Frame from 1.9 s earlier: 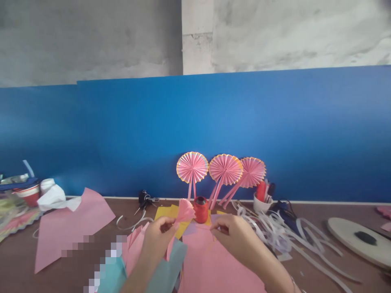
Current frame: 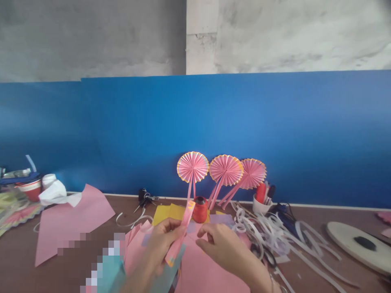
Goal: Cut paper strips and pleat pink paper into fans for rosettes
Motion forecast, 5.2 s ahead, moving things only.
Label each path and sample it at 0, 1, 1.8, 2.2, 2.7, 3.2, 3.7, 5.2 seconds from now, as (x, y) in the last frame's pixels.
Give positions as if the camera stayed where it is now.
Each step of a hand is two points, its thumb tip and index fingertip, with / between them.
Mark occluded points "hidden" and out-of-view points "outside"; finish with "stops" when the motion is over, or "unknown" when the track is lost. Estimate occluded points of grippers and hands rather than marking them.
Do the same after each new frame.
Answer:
pleated pink paper fan: (181, 232) (176, 222) (190, 238) (180, 226) (186, 228) (186, 230) (180, 226) (209, 285)
thin red thread: (191, 234) (189, 237) (190, 235) (191, 235) (188, 227) (189, 228) (190, 231) (202, 251)
left hand: (185, 225)/(183, 225) (177, 223)/(175, 228) (192, 241)/(188, 241) (181, 223)/(178, 222) (188, 224)/(182, 230) (189, 227)/(186, 227) (183, 221)/(181, 220) (200, 282)/(198, 274)
right hand: (204, 242)/(202, 245) (213, 251)/(219, 268) (200, 242)/(200, 247) (208, 242)/(210, 257) (196, 229)/(191, 230) (196, 230)/(195, 236) (205, 232)/(202, 236) (200, 226)/(199, 234)

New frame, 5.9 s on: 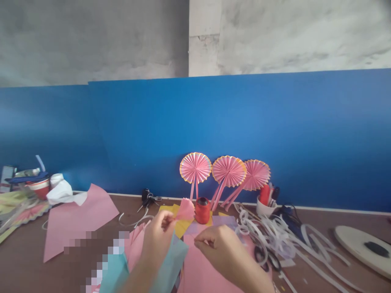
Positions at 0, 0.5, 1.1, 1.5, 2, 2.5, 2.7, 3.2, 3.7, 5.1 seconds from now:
pleated pink paper fan: (177, 217) (212, 276) (176, 222) (181, 217) (197, 241) (208, 268) (187, 230) (185, 223) (195, 240) (195, 226)
thin red thread: (186, 230) (203, 249) (186, 231) (191, 229) (197, 237) (204, 247) (197, 235) hidden hidden hidden
left hand: (175, 221)/(174, 220) (193, 267)/(196, 267) (179, 218)/(167, 217) (178, 221)/(171, 217) (187, 245)/(196, 237) (192, 255)/(195, 246) (186, 231)/(176, 217) (182, 224)/(176, 214) (189, 246)/(196, 228) (193, 230)/(195, 229)
right hand: (205, 243)/(211, 262) (207, 234)/(204, 241) (199, 239)/(200, 248) (206, 240)/(202, 245) (206, 233)/(199, 239) (209, 237)/(211, 241) (205, 239)/(210, 244) (203, 238)/(200, 251) (205, 235)/(203, 246) (193, 225)/(194, 230)

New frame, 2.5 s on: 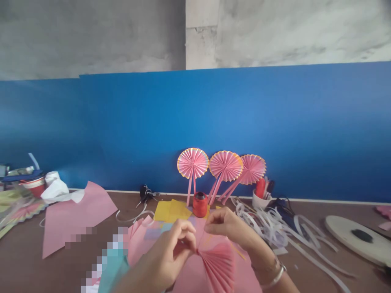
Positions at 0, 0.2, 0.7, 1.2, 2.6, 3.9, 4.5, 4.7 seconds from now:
pleated pink paper fan: (205, 258) (185, 223) (183, 217) (193, 233) (193, 219) (200, 263) (206, 281) (208, 284)
thin red thread: (202, 239) (194, 228) hidden hidden hidden hidden hidden (197, 253)
left hand: (189, 247)/(192, 239) (184, 224)/(174, 211) (180, 218)/(174, 208) (187, 238)/(193, 222) (191, 224)/(193, 222) (201, 252)/(197, 260) (194, 253)/(197, 261) (191, 245)/(191, 252)
right hand: (206, 230)/(208, 233) (202, 231)/(207, 236) (201, 231)/(198, 242) (203, 228)/(200, 239) (191, 219)/(192, 224) (209, 263)/(197, 252) (209, 271)/(198, 270) (211, 275)/(202, 275)

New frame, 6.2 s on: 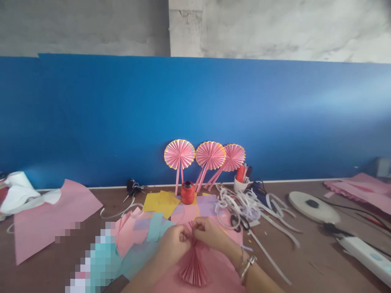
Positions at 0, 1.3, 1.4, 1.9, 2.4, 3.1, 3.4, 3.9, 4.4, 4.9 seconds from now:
pleated pink paper fan: (194, 251) (192, 248) (191, 247) (189, 243) (192, 241) (193, 238) (193, 240) (191, 242) (190, 241) (192, 235)
left hand: (184, 244)/(190, 243) (188, 246)/(189, 248) (188, 242)/(188, 245) (187, 234)/(188, 239) (182, 233)/(188, 234) (182, 231)/(187, 234) (187, 237)/(191, 239) (187, 237)/(192, 242) (181, 238)/(187, 243) (186, 231)/(186, 239)
right hand: (199, 236)/(198, 236) (201, 237)/(193, 232) (201, 239)/(193, 235) (195, 239)/(194, 239) (203, 237)/(199, 238) (209, 238)/(205, 240) (208, 239)/(203, 242) (207, 241)/(203, 243) (210, 241)/(208, 243) (202, 235)/(204, 234)

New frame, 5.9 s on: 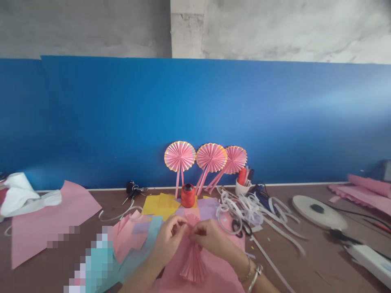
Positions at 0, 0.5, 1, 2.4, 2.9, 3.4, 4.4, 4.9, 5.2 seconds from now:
left hand: (185, 226)/(187, 227) (188, 237)/(190, 239) (189, 238)/(191, 235) (184, 237)/(188, 238) (186, 234)/(188, 240) (181, 239)/(187, 239) (177, 238)/(184, 240) stops
right hand: (194, 241)/(191, 243) (191, 236)/(194, 239) (195, 237)/(195, 232) (197, 236)/(190, 234) (197, 238)/(188, 237) (198, 240)/(188, 239) (195, 246)/(188, 243) (199, 236)/(194, 239) (202, 234)/(198, 236)

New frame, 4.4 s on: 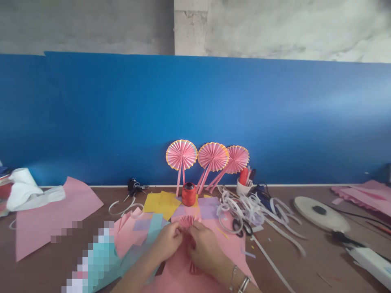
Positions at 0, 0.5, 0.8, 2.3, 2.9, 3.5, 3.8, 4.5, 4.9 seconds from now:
pleated pink paper fan: (190, 238) (194, 238) (194, 238) (190, 227) (185, 216) (186, 215) (179, 215) stops
thin red thread: hidden (191, 232) (192, 233) hidden hidden hidden hidden (180, 215) (181, 215)
left hand: (178, 236)/(184, 237) (180, 234)/(185, 236) (179, 234)/(184, 237) (177, 238)/(186, 232) (188, 218)/(190, 226) (189, 219)/(191, 222) (185, 218)/(179, 234) (184, 218)/(179, 230) (181, 217)/(177, 232)
right hand: (195, 244)/(188, 241) (200, 235)/(195, 237) (203, 233)/(199, 234) (205, 239)/(199, 222) (198, 224)/(191, 222) (200, 223)/(191, 219) (215, 212)/(213, 210) (242, 218)/(235, 214) (246, 220)/(237, 214)

